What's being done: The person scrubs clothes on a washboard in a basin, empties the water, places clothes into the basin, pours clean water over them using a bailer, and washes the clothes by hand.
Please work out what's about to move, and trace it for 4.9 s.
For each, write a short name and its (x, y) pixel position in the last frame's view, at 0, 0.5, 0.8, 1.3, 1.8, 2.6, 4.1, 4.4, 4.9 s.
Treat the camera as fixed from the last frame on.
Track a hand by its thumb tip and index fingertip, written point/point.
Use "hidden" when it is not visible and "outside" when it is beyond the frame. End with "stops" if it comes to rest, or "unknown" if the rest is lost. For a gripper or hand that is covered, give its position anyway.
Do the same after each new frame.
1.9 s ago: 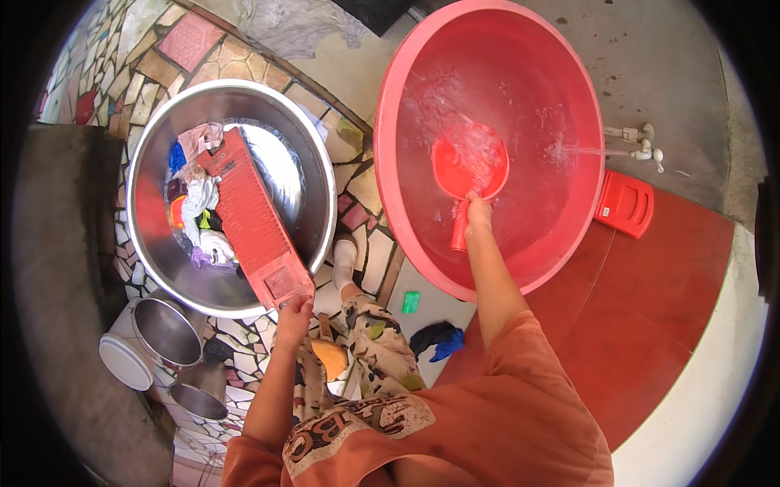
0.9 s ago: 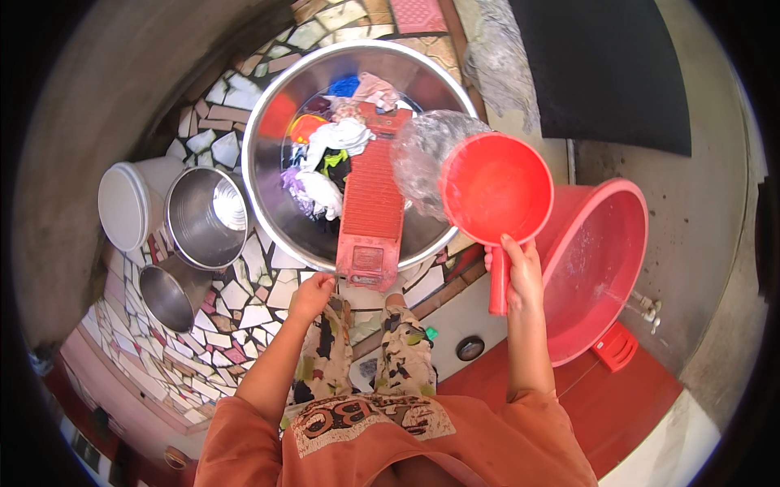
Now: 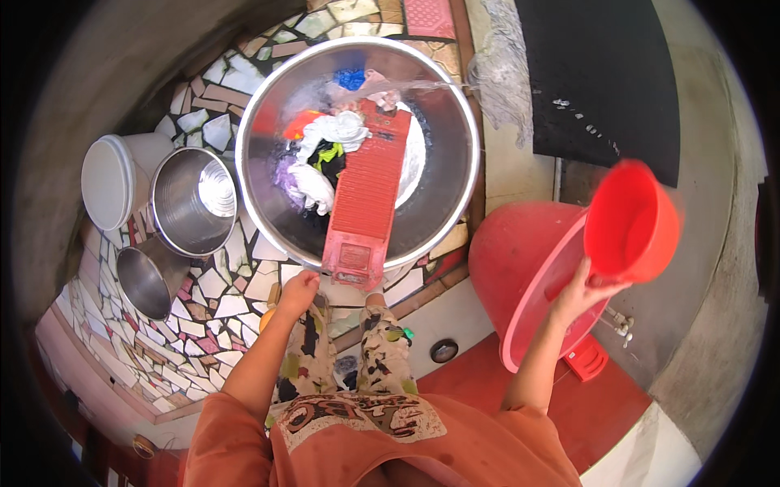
red plastic bailer with handle: (631, 224) (536, 303) (528, 271) (566, 301) (515, 224) (590, 102) (567, 294) (566, 280) (480, 169)
left hand: (317, 279)/(316, 278) (357, 289)/(353, 289) (383, 297)/(378, 297) (370, 292)/(365, 291) (324, 284)/(323, 283) (311, 284)/(312, 283) (379, 300)/(375, 299) (369, 292)/(366, 291) (316, 287)/(316, 284)
right hand: (588, 260)/(626, 281) (520, 318)/(539, 333) (517, 290)/(513, 290) (551, 333)/(543, 328) (520, 275)/(512, 272) (555, 186)/(626, 187) (556, 328)/(547, 323) (560, 323)/(548, 316) (493, 212)/(495, 200)

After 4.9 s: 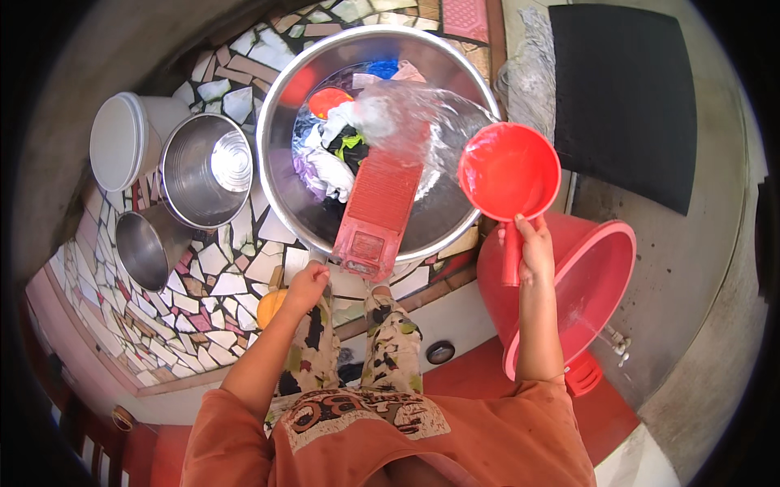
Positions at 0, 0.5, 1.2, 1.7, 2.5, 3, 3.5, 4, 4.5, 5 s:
red plastic bailer with handle: (509, 173) (574, 89) (540, 333) (542, 287) (564, 239) (520, 129) (658, 211) (539, 320) (552, 285) (599, 303)
left hand: (327, 274)/(327, 271) (329, 269)/(329, 268) (368, 283)/(366, 281) (401, 296)/(396, 295) (365, 277)/(362, 275) (323, 266)/(322, 266) (334, 265)/(334, 262) (360, 281)/(357, 280) (399, 296)/(394, 297) (383, 287)/(378, 286)
right hand: (518, 216)/(521, 205) (550, 159)/(617, 155) (534, 342)/(541, 356) (527, 304)/(521, 298) (562, 286)/(555, 280) (521, 176)/(556, 167) (618, 248)/(656, 269) (529, 327)/(533, 348) (539, 304)/(533, 296) (587, 336)/(579, 329)

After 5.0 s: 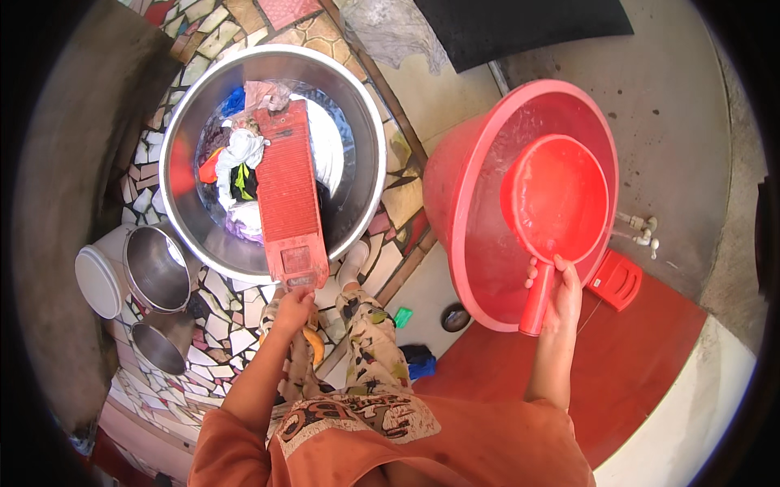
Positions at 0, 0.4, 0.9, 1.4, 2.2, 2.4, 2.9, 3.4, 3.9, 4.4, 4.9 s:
red plastic bailer with handle: (557, 201) (558, 161) (571, 103) (573, 196) (510, 200) (527, 202) (479, 176) (308, 92) outside (559, 241) (496, 189)
left hand: (312, 293)/(312, 293) (298, 294)/(299, 293) (291, 297)/(294, 297) (295, 299)/(297, 300) (332, 295)/(331, 296) (326, 295)/(325, 295) (306, 293)/(306, 291) (268, 295)/(270, 293) (269, 293)/(268, 291) (297, 271)/(295, 244) (307, 286)/(299, 277)
right hand: (559, 255)/(545, 249) (561, 216)/(558, 210) (561, 168)/(610, 159) (558, 227)/(593, 241) (501, 228)/(489, 225) (523, 242)/(509, 237) (497, 250)/(487, 242) (323, 140)/(373, 101) (427, 99)/(535, 65) (549, 253)/(573, 266) (489, 215)/(479, 214)

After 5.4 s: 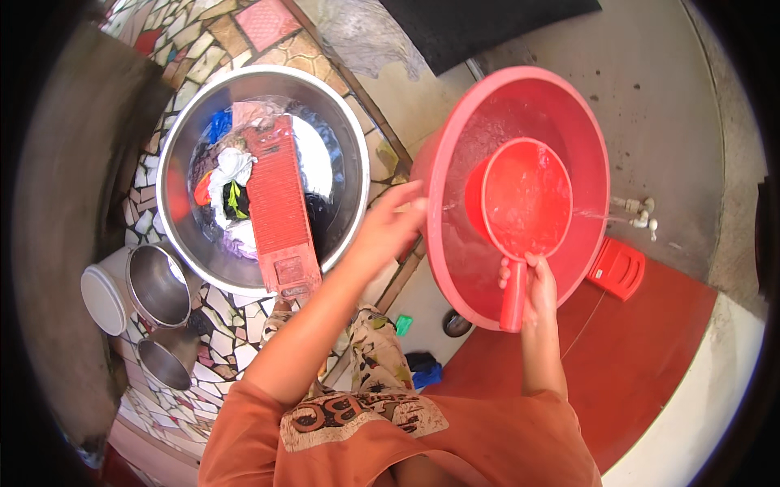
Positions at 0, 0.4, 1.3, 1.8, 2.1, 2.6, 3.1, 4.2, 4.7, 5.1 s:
red plastic bailer with handle: (523, 201) (377, 172) (222, 175) (528, 233) (521, 244) (483, 195) (527, 201) (234, 128) (369, 109) (536, 245)
left hand: (420, 206)/(413, 188) (348, 207)/(332, 173) (246, 220)/(266, 208) (498, 257)/(471, 236) (507, 285)/(491, 268) (457, 239)/(448, 230) (485, 258)/(475, 246) (252, 248)/(258, 239) (327, 280)/(343, 264) (512, 293)/(503, 288)
right hand: (526, 253)/(511, 250) (408, 235)/(404, 224) (211, 291)/(226, 224) (561, 254)/(570, 240) (530, 237)/(553, 241) (488, 218)/(493, 211) (526, 240)/(536, 222) (247, 163)/(273, 105) (385, 214)/(480, 141) (562, 251)/(568, 246)

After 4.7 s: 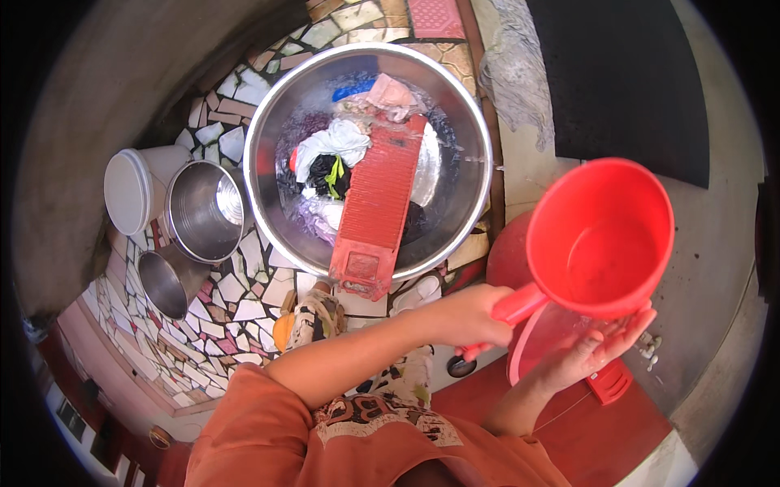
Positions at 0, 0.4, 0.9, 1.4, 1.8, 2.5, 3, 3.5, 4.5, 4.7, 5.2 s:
red plastic bailer with handle: (598, 240) (578, 343) (542, 299) (569, 306) (599, 314) (459, 166) (618, 235) (556, 338) (567, 314) (588, 327) (563, 261)
left hand: (508, 342)/(509, 328) (551, 372)/(543, 365) (518, 321)/(509, 315) (533, 316)/(536, 303) (542, 345)/(547, 324) (406, 269)/(408, 253) (515, 324)/(519, 303) (544, 357)/(536, 355) (537, 311)/(538, 303) (548, 332)/(551, 322) (493, 318)/(485, 297)
right hand: (605, 334)/(647, 312) (592, 354)/(594, 351) (547, 311)/(547, 310) (552, 329)/(560, 319) (586, 351)/(600, 332) (486, 200)/(520, 163) (606, 333)/(633, 306) (563, 341)/(572, 346) (548, 335)/(557, 327) (570, 355)/(581, 344) (581, 305)/(594, 280)

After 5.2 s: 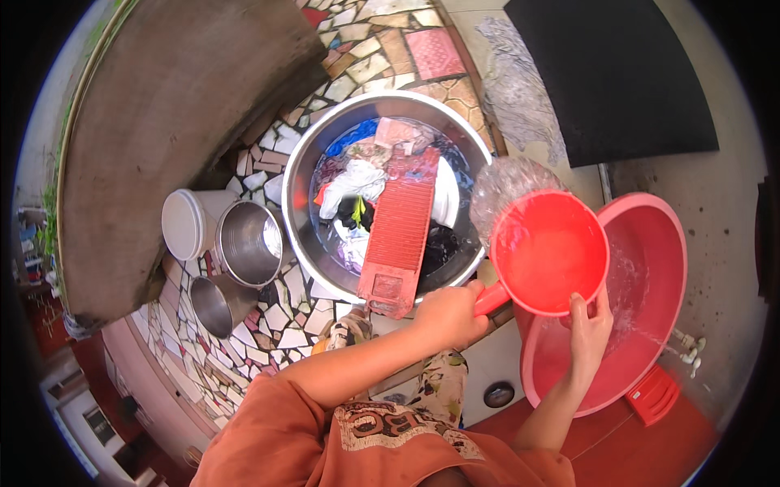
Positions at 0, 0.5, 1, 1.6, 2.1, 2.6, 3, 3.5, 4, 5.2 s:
red plastic bailer with handle: (550, 253) (500, 205) (618, 293) (552, 333) (560, 294) (601, 315) (529, 244) (449, 196) (492, 171) (610, 259)
left hand: (480, 316)/(474, 297) (401, 289)/(409, 284) (528, 353)/(522, 336) (555, 352)/(545, 350) (542, 303)/(539, 292) (563, 339)/(567, 324) (481, 312)/(471, 288) (376, 245)/(381, 253) (366, 235)/(372, 243) (363, 267)/(357, 253)
right hand: (578, 298)/(594, 271) (479, 221)/(492, 196) (620, 376)/(640, 349) (581, 339)/(580, 346) (559, 321)/(566, 316) (608, 356)/(621, 342) (565, 283)/(585, 253) (415, 190)/(435, 167) (406, 228)/(458, 201) (459, 270)/(462, 260)

